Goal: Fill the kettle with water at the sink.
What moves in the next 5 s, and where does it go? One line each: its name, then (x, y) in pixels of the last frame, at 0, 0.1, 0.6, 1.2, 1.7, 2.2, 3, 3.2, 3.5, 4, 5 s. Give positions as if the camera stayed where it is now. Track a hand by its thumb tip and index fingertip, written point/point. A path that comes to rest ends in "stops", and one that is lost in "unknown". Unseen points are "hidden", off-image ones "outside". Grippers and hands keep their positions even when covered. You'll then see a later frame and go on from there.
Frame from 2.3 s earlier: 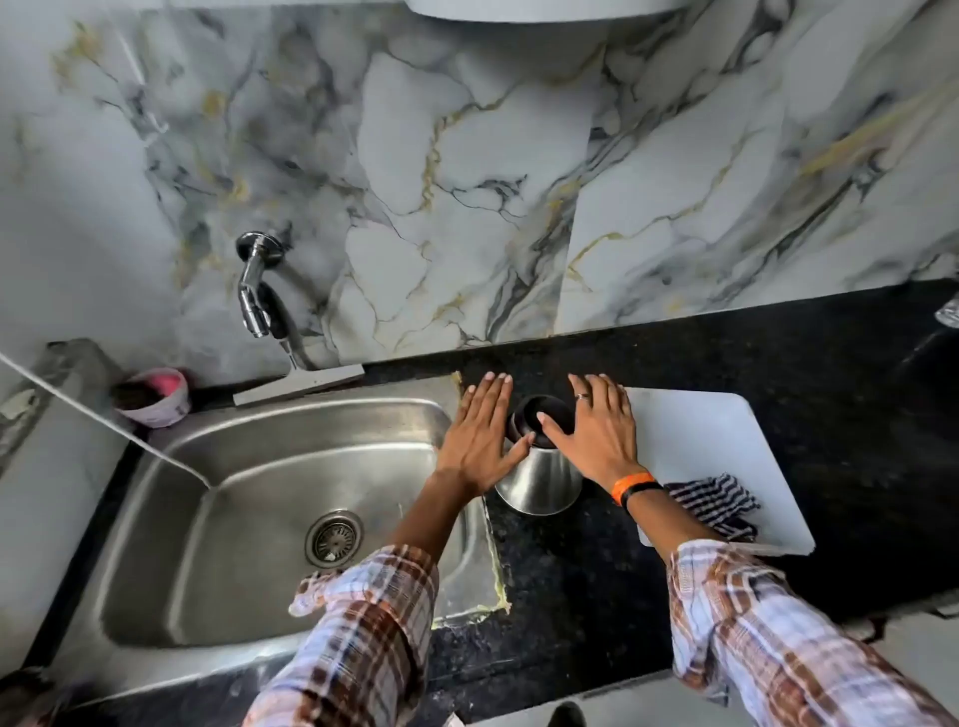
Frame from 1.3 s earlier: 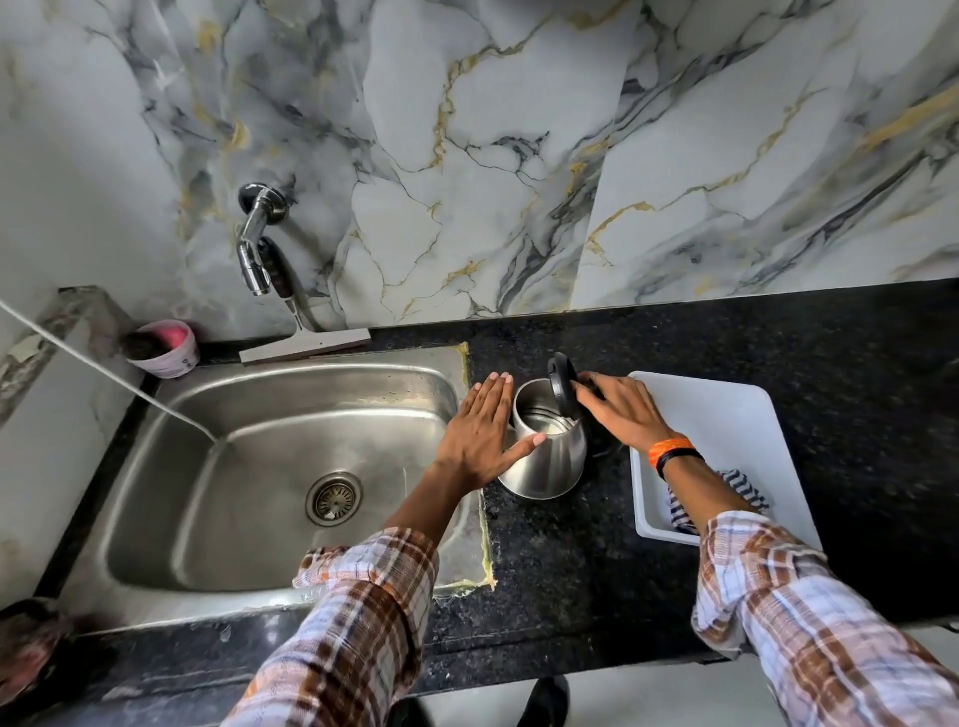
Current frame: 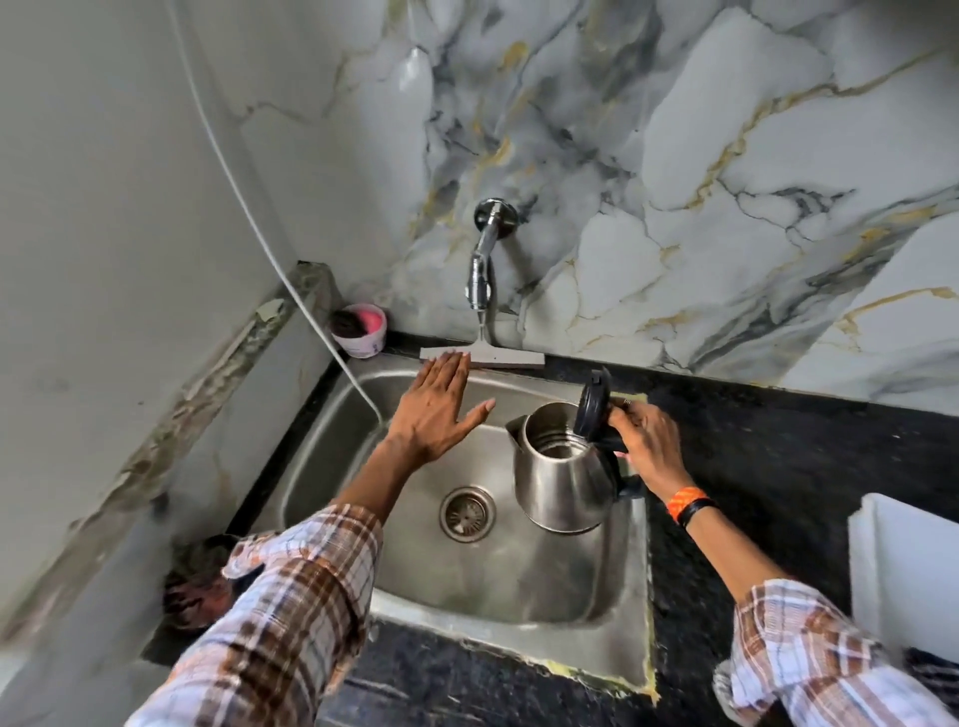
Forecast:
stainless steel kettle with black lid and handle: (563, 471) (537, 446) (488, 378) (482, 367) (483, 370) (477, 375) (481, 377) (481, 376) (479, 375) (474, 372) (618, 475)
left hand: (493, 400)/(463, 350) (477, 361)/(449, 320) (498, 288)/(476, 291) (489, 292)/(495, 299) (483, 298)/(492, 291) (490, 298)/(490, 290) (489, 300)/(492, 295) (488, 302)/(492, 292) (488, 303)/(490, 295) (499, 302)/(480, 297) (614, 502)/(585, 410)
right hand: (608, 404)/(601, 426) (579, 380)/(569, 400) (522, 312)/(532, 345) (526, 308)/(519, 331) (531, 313)/(520, 334) (520, 316)/(513, 342) (521, 316)/(526, 349) (522, 317)/(519, 343) (522, 316)/(523, 346) (517, 312)/(513, 341) (686, 419)/(665, 430)

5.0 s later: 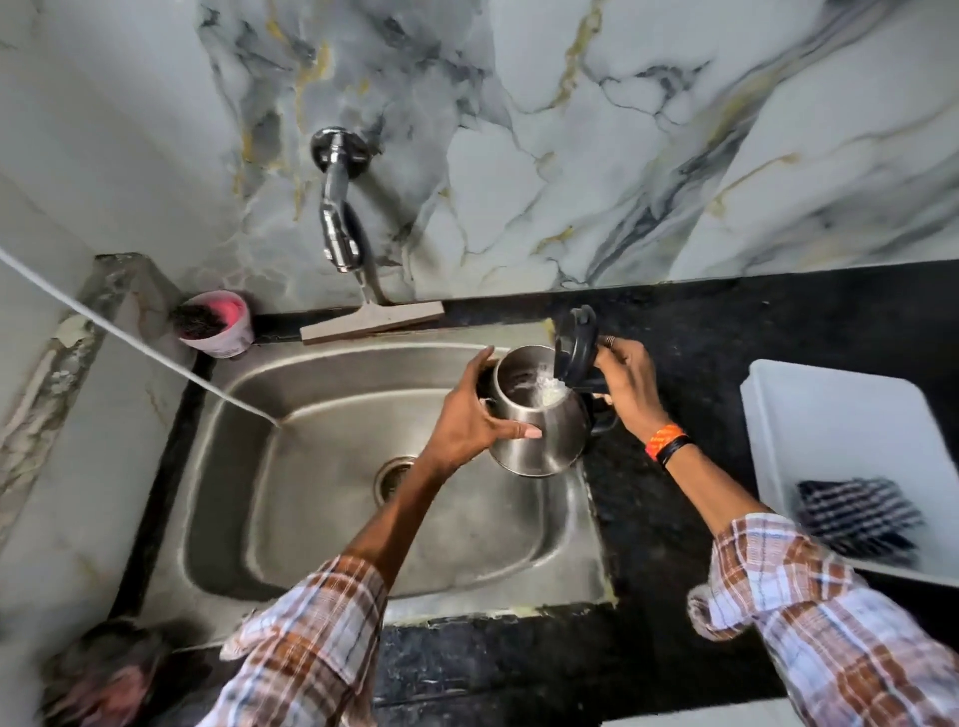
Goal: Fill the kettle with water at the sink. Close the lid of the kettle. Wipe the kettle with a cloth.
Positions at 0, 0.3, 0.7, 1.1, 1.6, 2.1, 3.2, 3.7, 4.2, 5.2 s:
stainless steel kettle with black lid and handle: (538, 415) (657, 437) (718, 451) (712, 452) (729, 450) (729, 450) (729, 450) (696, 441) (693, 434) (688, 446)
dark and white checked cloth: (859, 516) (859, 516) (859, 516) (859, 516) (859, 516) (854, 517) (716, 497) (690, 502) (694, 480) (632, 424)
left hand: (540, 443)/(492, 355) (665, 465)/(600, 373) (741, 476)/(665, 393) (737, 476)/(662, 397) (783, 493)/(724, 406) (846, 532)/(844, 473) (725, 506)/(658, 477) (707, 519)/(639, 490) (719, 473)/(633, 454) (667, 394)/(691, 390)
right hand: (592, 342)/(574, 358) (734, 367)/(706, 380) (761, 389)/(732, 372) (716, 415)/(719, 382) (745, 435)/(750, 380) (872, 524)/(877, 487) (786, 427)/(779, 417) (750, 393)/(725, 376) (741, 398)/(724, 378) (735, 399)/(718, 379)

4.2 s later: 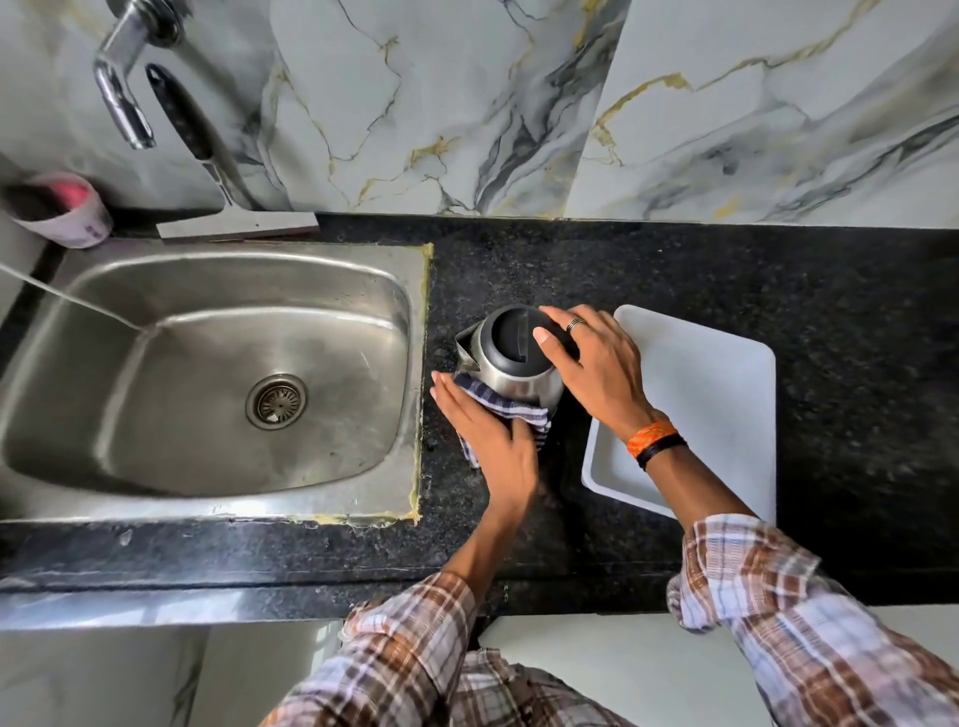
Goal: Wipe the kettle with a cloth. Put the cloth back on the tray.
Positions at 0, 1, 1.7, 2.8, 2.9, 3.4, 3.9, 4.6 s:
stainless steel kettle with black lid and handle: (512, 366) (508, 378) (512, 374) (538, 385) (539, 384) (537, 387) (516, 383) (516, 383)
dark and white checked cloth: (506, 411) (460, 350) (497, 419) (541, 425) (573, 393) (582, 387) (615, 454) (674, 481)
left hand: (521, 404)/(449, 380) (494, 323)/(522, 322) (503, 394)/(448, 380) (537, 368)/(550, 327) (536, 366)/(549, 326) (539, 370)/(552, 326) (559, 473)/(564, 455) (643, 438)/(662, 431)
right hand: (543, 329)/(548, 310) (543, 330)/(542, 311) (548, 325)/(544, 311) (487, 433)/(542, 418) (515, 417)/(564, 394) (551, 414)/(574, 389) (617, 460)/(633, 437) (712, 487)/(722, 467)

